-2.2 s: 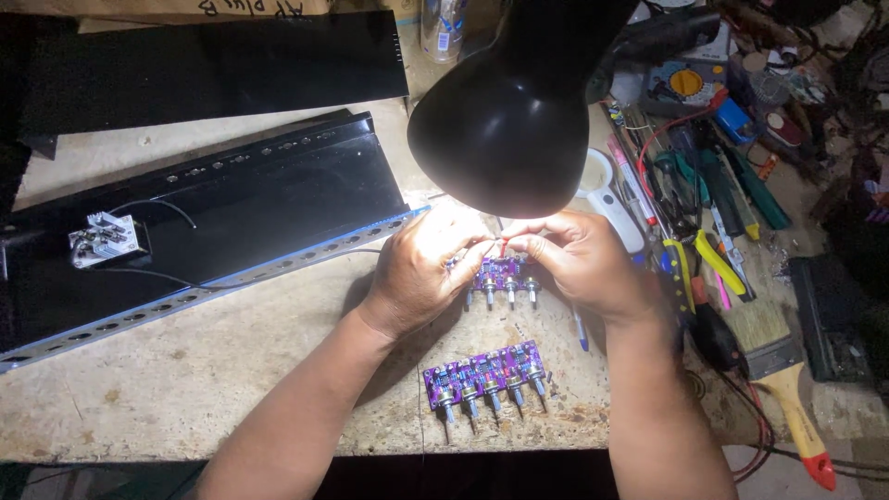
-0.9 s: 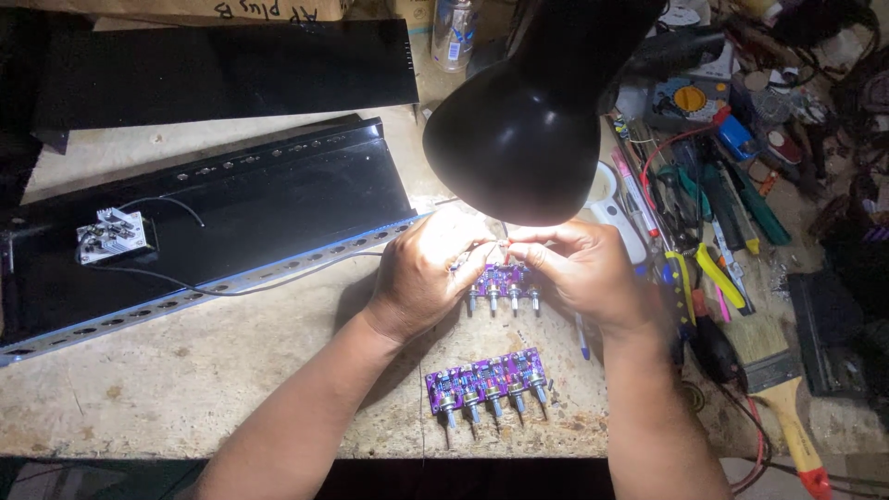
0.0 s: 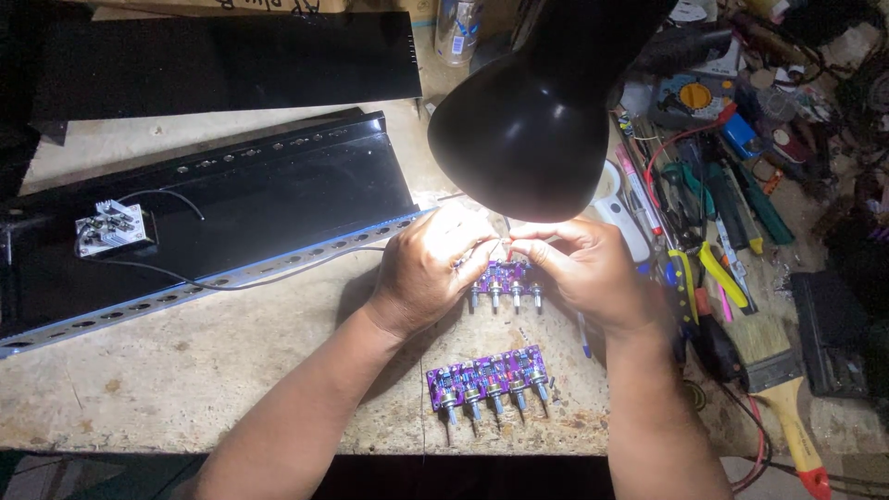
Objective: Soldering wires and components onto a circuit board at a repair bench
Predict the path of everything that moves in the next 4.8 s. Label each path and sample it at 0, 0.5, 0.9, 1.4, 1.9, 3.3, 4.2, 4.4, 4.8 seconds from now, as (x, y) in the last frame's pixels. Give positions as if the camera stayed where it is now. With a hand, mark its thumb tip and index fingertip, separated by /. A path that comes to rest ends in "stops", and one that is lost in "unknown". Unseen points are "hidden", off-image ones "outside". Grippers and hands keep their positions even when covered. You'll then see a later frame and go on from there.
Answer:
long black cable with red-sleeved end: (264, 281) (265, 281) (263, 283) (265, 281) (266, 268) (215, 307) (254, 308) (267, 315) (262, 340)
strip of metal crimp terminals: hidden hidden hidden hidden hidden hidden hidden (610, 192) (590, 273)
left hand: (501, 241)/(493, 235) (501, 242)/(490, 235) (500, 243)/(489, 238) (503, 255)/(496, 244) (507, 258)/(496, 244) (413, 182)/(413, 181) (521, 326)/(511, 292) (517, 410)/(516, 321) (503, 432)/(512, 346)
right hand: (511, 244)/(510, 234) (511, 245)/(508, 236) (512, 251)/(511, 238) (511, 257)/(507, 241) (504, 257)/(502, 243) (556, 215)/(564, 221) (593, 194)/(593, 203) (610, 192)/(608, 195) (589, 273)/(588, 263)

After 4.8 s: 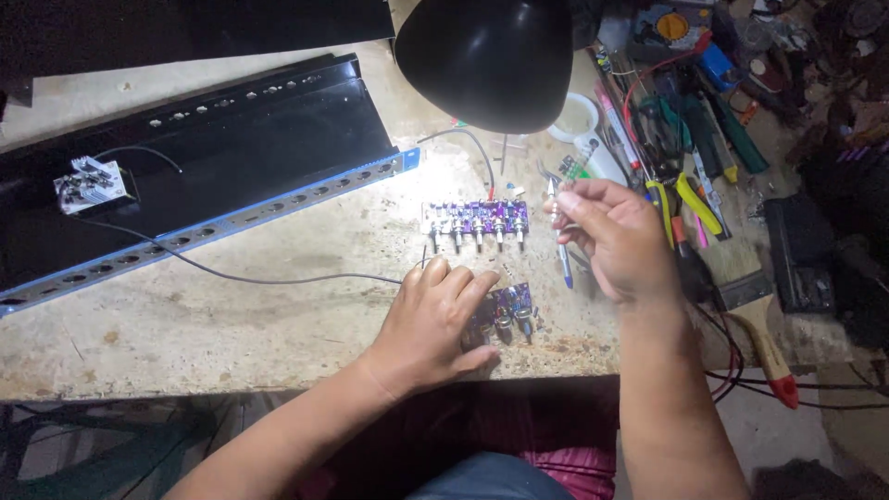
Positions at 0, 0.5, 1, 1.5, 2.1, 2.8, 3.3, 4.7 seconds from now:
long black cable with red-sleeved end: (250, 281) (158, 346) (172, 342) (211, 304) (211, 292) (212, 301) (225, 290) (228, 281)
purple circuit board with five potentiometers: (483, 311) (390, 278) (373, 264) (359, 268) stops
strip of metal crimp terminals: (564, 199) (536, 259) (506, 274) (485, 296) (470, 295) (466, 265) (474, 265) (474, 273)
left hand: (488, 355)/(493, 276) (405, 315)/(389, 251) (422, 302)/(374, 239) (458, 285)/(455, 266) (452, 285)/(451, 259) (443, 264)/(439, 225) (443, 300)/(450, 264) (463, 307)/(456, 284)
right hand: (563, 198)/(562, 190) (524, 268)/(529, 266) (493, 281)/(487, 286) (478, 320)/(482, 284) (497, 311)/(495, 297) (482, 302)/(484, 282) (488, 296)/(487, 282) (503, 303)/(509, 275)

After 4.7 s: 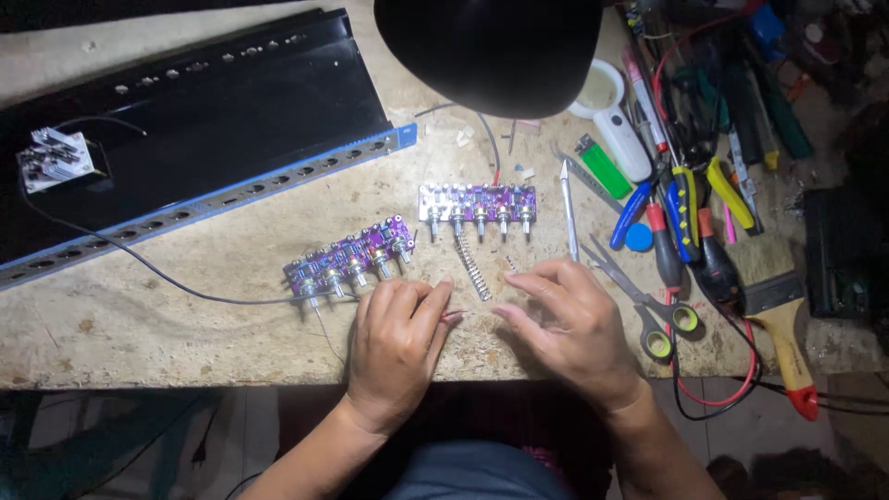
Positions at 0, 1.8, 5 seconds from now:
long black cable with red-sleeved end: (181, 287) (207, 297) (207, 297)
left hand: (456, 309)/(449, 284) (481, 472)/(457, 419) (417, 328)/(405, 316)

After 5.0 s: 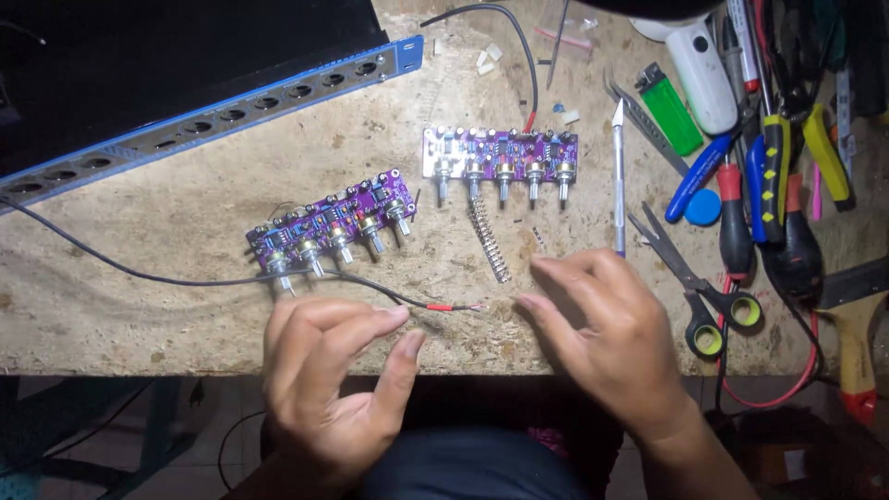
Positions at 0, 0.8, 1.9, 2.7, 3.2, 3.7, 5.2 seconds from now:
strip of metal crimp terminals: (488, 239) (482, 238) (441, 226) (441, 226) (441, 226) (441, 226) hidden
left hand: (414, 338)/(398, 324) (470, 346)/(482, 270) (456, 289)/(446, 236) (367, 270)/(369, 218) (375, 292)/(382, 244) unknown
right hand: (523, 302)/(533, 262) (500, 302)/(502, 274) outside outside outside outside outside

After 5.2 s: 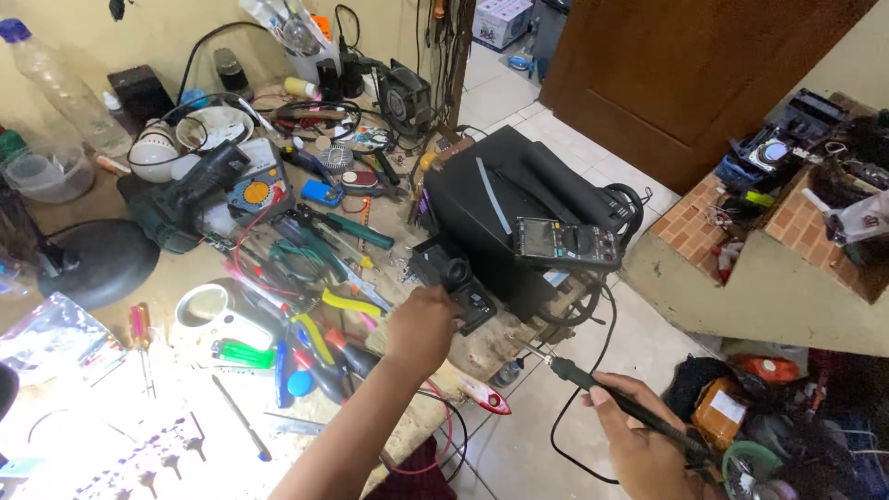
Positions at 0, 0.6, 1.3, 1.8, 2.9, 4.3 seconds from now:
soldering iron: (604, 390) (564, 375) (539, 351) (534, 318) (565, 365) (341, 433)
left hand: (457, 321)/(460, 317) (432, 321)/(458, 318) (429, 321)/(447, 299) (434, 324)/(451, 293) (412, 322)/(434, 301) outside
right hand: (601, 387)/(595, 381) (545, 376)/(543, 353) (517, 352)/(512, 338) (520, 314)/(532, 337) (580, 353)/(573, 364) (347, 462)/(353, 414)

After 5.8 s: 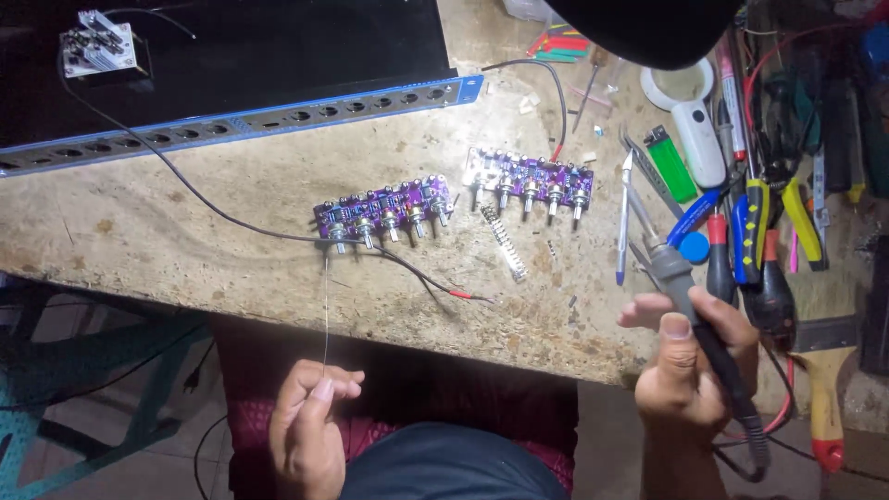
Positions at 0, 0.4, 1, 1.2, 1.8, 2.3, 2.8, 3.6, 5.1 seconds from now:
strip of metal crimp terminals: (504, 243) (504, 243) (502, 240) (500, 233) (497, 219) stops
soldering iron: (688, 306) (641, 290) (600, 257) (591, 244) (601, 271) (617, 266) (722, 307) (645, 331) (610, 306)
thin solder wire: (326, 317) (345, 378) (452, 271) (487, 235) (505, 278) hidden hidden hidden hidden
left hand: (323, 382)/(347, 395) (283, 414)/(309, 442) (457, 241)/(459, 232) (473, 241)/(476, 234) (502, 281)/(495, 281) (490, 261)/(485, 254) (482, 238)/(484, 255) (492, 239)/(490, 252) (495, 241)/(489, 260)
right hand: (675, 320)/(699, 298) (596, 315)/(627, 296) (521, 285)/(574, 249) (518, 274)/(564, 239) (518, 302)/(578, 286) (536, 297)/(595, 279) (707, 329)/(746, 306) (632, 349)/(645, 319) (611, 337)/(593, 301)

